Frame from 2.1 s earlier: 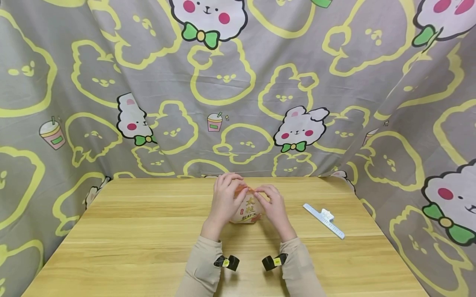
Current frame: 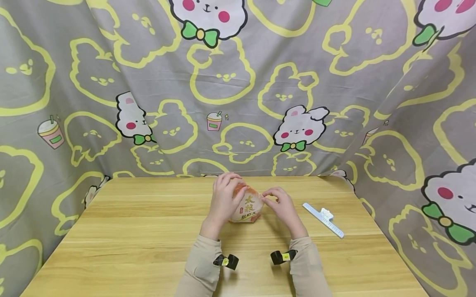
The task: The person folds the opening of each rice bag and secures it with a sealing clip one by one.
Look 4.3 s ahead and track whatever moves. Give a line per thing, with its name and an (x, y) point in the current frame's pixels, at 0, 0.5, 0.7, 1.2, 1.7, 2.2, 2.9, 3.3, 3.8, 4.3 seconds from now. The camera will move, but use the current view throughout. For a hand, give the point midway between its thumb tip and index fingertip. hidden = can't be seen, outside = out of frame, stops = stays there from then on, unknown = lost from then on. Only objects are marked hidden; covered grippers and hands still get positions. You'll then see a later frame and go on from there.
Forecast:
right hand: (262, 198) (255, 193) (254, 192) (250, 191) (251, 192) (251, 193) (259, 195) (262, 198) stops

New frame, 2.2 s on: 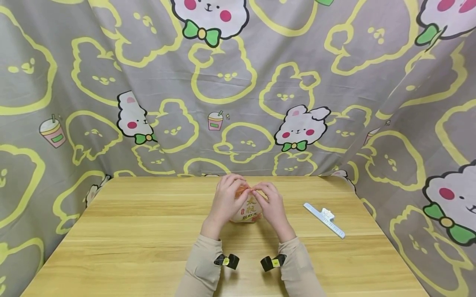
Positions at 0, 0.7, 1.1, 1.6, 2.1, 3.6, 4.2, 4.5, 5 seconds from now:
right hand: (252, 192) (260, 195) (263, 198) (265, 199) (265, 199) (253, 192) stops

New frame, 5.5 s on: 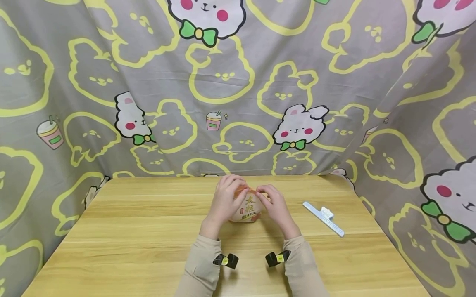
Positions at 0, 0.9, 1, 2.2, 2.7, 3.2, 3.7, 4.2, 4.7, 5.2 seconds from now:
right hand: (256, 193) (262, 197) (262, 197) (264, 199) (266, 201) (278, 198) (295, 195) (307, 196) (321, 199) (326, 203)

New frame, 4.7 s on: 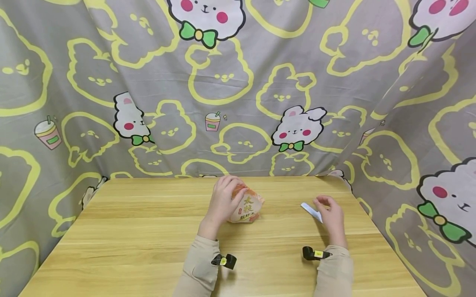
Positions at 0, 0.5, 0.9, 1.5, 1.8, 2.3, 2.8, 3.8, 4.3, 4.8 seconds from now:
right hand: (319, 200) (323, 204) (325, 207) (326, 213) (326, 212) (326, 211) (325, 210) (320, 210) (315, 208) (309, 202)

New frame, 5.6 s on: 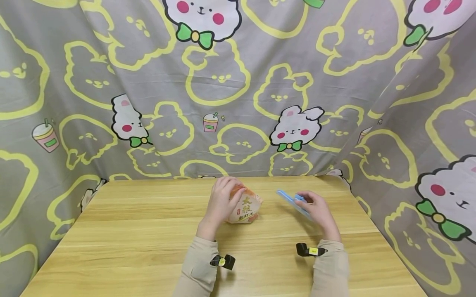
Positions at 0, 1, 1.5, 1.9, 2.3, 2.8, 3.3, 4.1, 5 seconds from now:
light blue sealing clip: (296, 204) (281, 203) (283, 203) (282, 203) (279, 205) (276, 205) (271, 205) (265, 203) (263, 201)
right hand: (298, 198) (284, 198) (287, 199) (285, 201) (284, 202) (280, 201) (274, 201) (271, 200) (269, 197)

